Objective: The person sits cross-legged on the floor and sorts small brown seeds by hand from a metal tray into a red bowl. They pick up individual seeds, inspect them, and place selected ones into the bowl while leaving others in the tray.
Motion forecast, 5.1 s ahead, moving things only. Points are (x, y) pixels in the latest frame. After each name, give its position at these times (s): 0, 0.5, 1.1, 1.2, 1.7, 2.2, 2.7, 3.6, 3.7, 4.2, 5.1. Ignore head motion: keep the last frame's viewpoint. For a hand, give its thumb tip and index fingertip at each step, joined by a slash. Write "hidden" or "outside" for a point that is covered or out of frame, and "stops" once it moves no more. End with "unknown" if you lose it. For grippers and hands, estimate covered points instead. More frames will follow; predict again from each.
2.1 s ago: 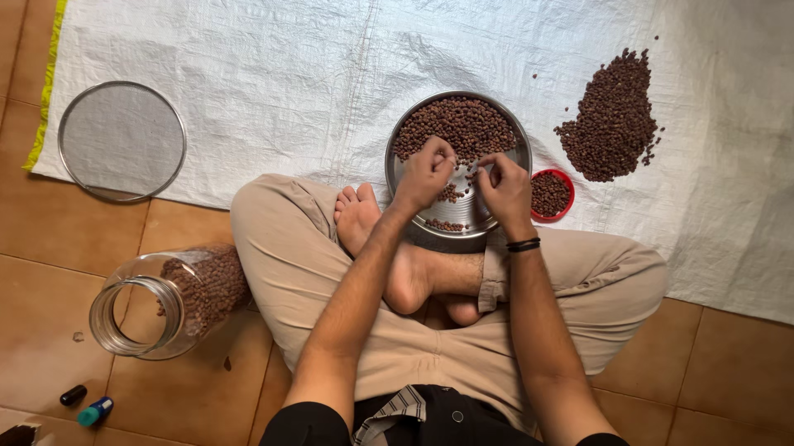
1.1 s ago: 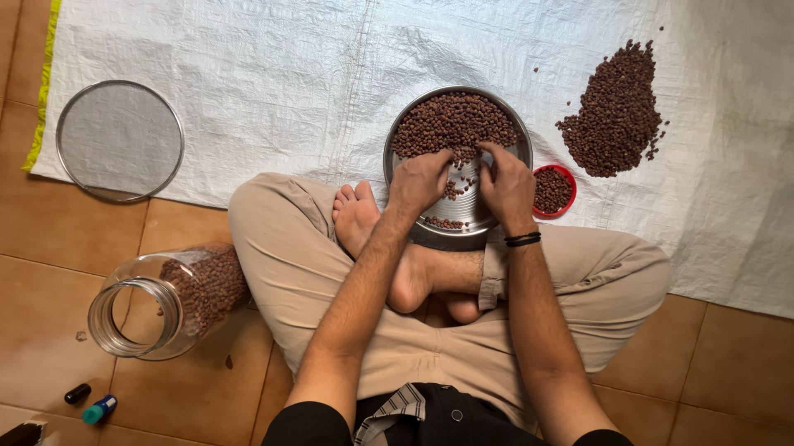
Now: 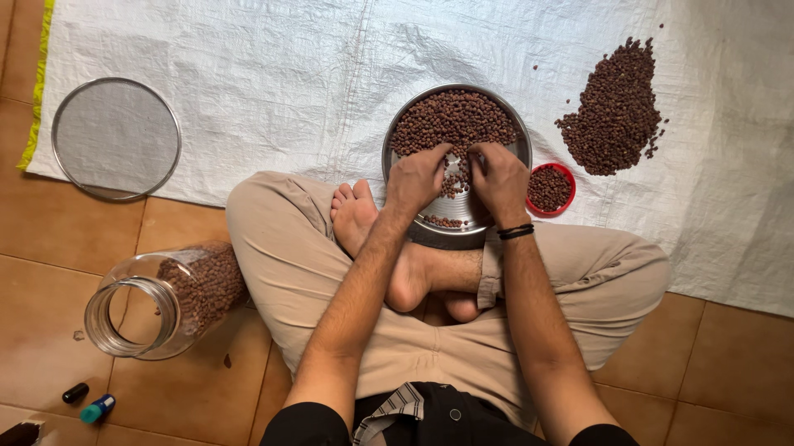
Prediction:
left hand: (441, 163)/(448, 145) (446, 168)/(447, 161) (427, 143)/(427, 149) (408, 140)/(412, 151) (439, 144)/(442, 152) (438, 150)/(438, 162) (439, 165)/(438, 155) (442, 171)/(442, 161) (443, 171)/(443, 162) (448, 168)/(445, 164) (436, 147)/(438, 150)
right hand: (472, 154)/(473, 150) (487, 149)/(488, 148) (470, 154)/(471, 149) (469, 154)/(470, 147) (484, 150)/(484, 148) (469, 156)/(469, 150) (466, 157)/(465, 150) (481, 166)/(480, 159) (486, 174)/(485, 168) (471, 175)/(474, 170) (463, 178)/(463, 175)

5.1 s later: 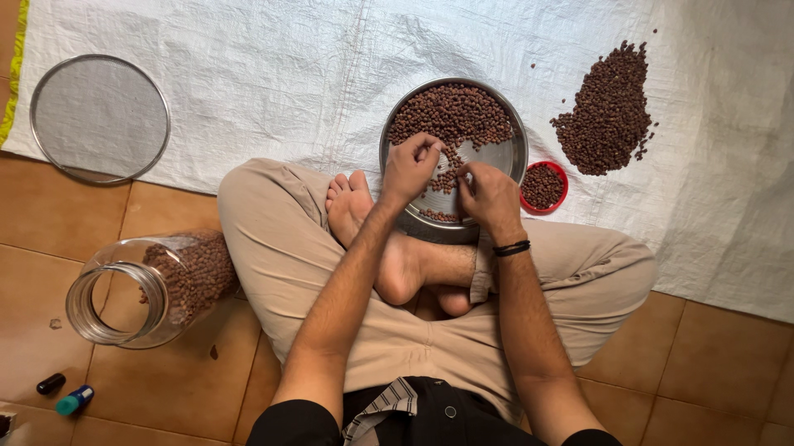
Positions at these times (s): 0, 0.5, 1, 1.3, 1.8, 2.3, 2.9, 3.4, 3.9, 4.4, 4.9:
left hand: (438, 145)/(439, 149) (410, 133)/(419, 147) (446, 169)/(444, 165) (450, 169)/(444, 165) (432, 159)/(449, 182) (437, 166)/(427, 167) (420, 178)/(425, 175) (431, 175)/(431, 168) (444, 176)/(448, 176) (388, 132)/(408, 142) (424, 148)/(419, 151)
right hand: (463, 178)/(463, 174) (462, 180)/(464, 174) (503, 165)/(495, 163) (482, 169)/(471, 169) (446, 191)/(433, 168) (493, 169)/(485, 152) (484, 178)/(473, 154) (474, 178)/(465, 157) (474, 187)/(459, 171) (472, 184)/(458, 167) (448, 191)/(432, 174)

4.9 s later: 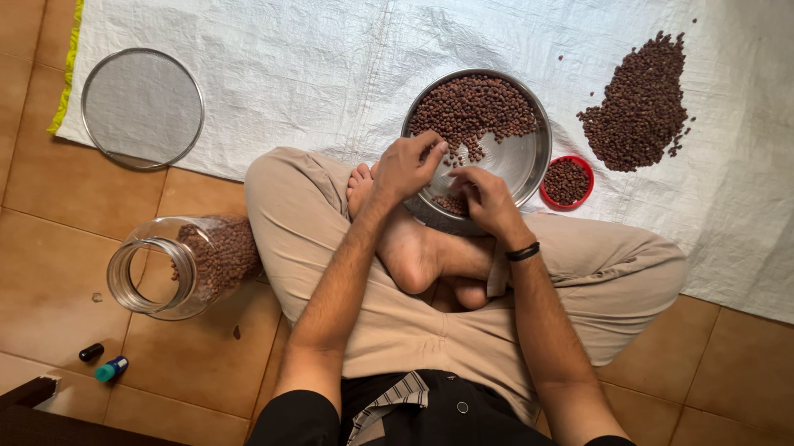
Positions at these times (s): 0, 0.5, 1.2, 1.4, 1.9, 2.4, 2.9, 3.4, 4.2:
left hand: (444, 144)/(439, 147) (440, 152)/(434, 151) (441, 151)/(433, 153) (438, 135)/(442, 160) (368, 111)/(377, 146) (445, 146)/(439, 165) (412, 120)/(418, 145) (432, 133)/(429, 142) (447, 168)/(454, 163)
right hand: (467, 188)/(452, 170) (458, 191)/(440, 173) (441, 199)/(430, 181) (459, 178)/(456, 160) (479, 186)/(474, 172) (505, 192)/(496, 179) (508, 177)/(496, 164) (469, 175)/(456, 147) (468, 174)/(469, 167)

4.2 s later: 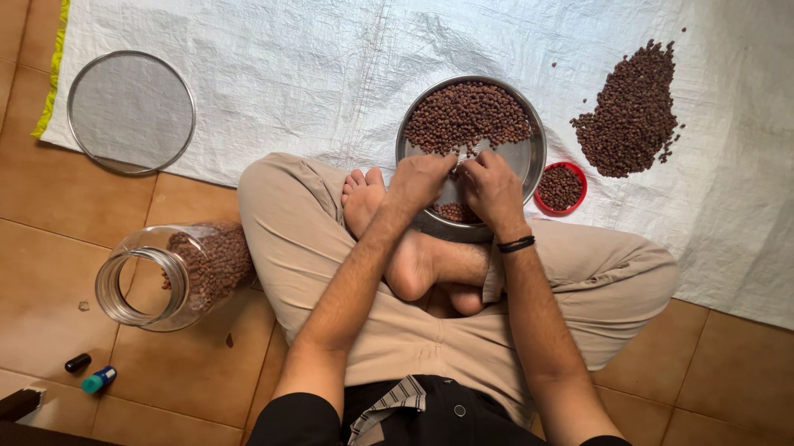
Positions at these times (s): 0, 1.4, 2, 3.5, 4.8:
left hand: (441, 171)/(448, 165) (447, 180)/(450, 170) (456, 172)/(453, 169) (438, 158)/(438, 150) (455, 175)/(460, 168)
right hand: (462, 177)/(464, 170) (479, 184)/(486, 174) (495, 169)/(495, 170) (473, 165)/(471, 153) (469, 173)/(474, 169)

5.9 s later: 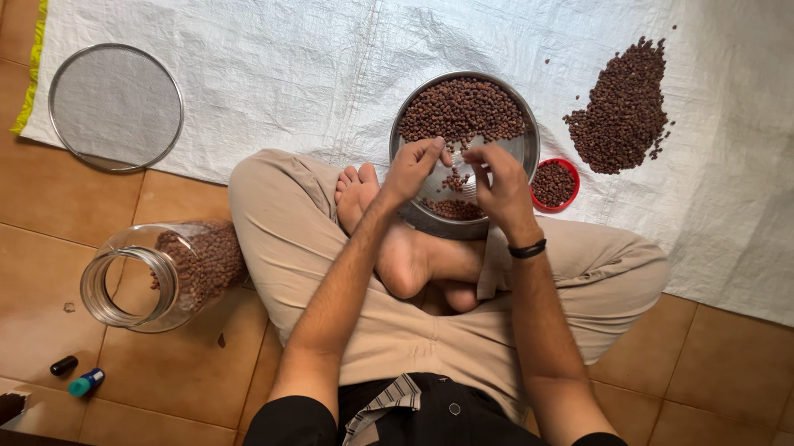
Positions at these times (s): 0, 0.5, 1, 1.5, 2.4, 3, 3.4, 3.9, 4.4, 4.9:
handful of small brown seeds: (414, 169) (395, 161) (375, 152) hidden hidden hidden hidden hidden hidden hidden
left hand: (440, 141)/(446, 165) (437, 146)/(434, 159) (370, 116)/(385, 139) (397, 119)/(404, 142) (397, 118)/(409, 144) (401, 120)/(409, 143) (402, 120)/(410, 142) (402, 120)/(410, 142) (402, 119)/(410, 142) (436, 151)/(450, 188)
right hand: (474, 164)/(468, 154) (484, 177)/(471, 161) (479, 179)/(465, 160) (463, 182)/(447, 161) (459, 187)/(443, 170) (445, 203)/(442, 199) (445, 204)/(440, 202) (452, 187)/(457, 180) (434, 188)/(433, 182) (464, 187)/(465, 179)

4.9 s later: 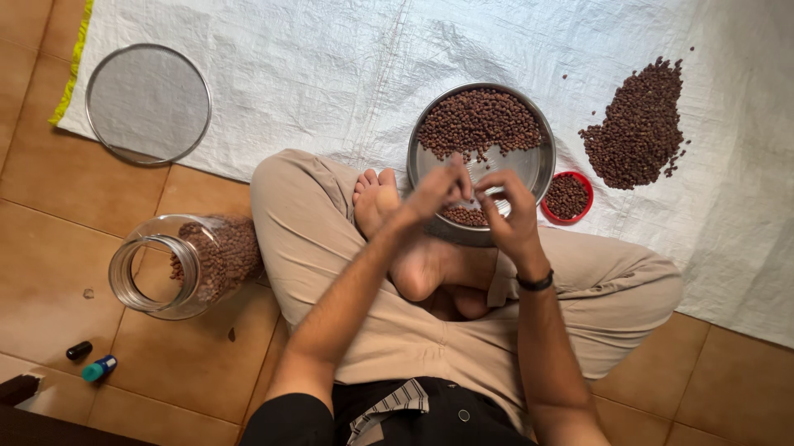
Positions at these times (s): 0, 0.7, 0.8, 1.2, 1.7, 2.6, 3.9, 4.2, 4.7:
left hand: (454, 159)/(465, 196) (560, 253)/(550, 265) (564, 258)/(557, 267) (574, 278)/(581, 272) (517, 244)/(539, 229) (437, 151)/(442, 138) (437, 159)/(445, 152) (438, 160)/(443, 155) (441, 153)/(441, 146)
right hand: (481, 194)/(481, 187) (536, 229)/(510, 229) (529, 232)/(504, 234) (524, 231)/(509, 237) (655, 188)/(631, 197) (619, 175)/(614, 166) (480, 182)/(481, 174) (463, 179)/(464, 174) (487, 160)/(482, 158)

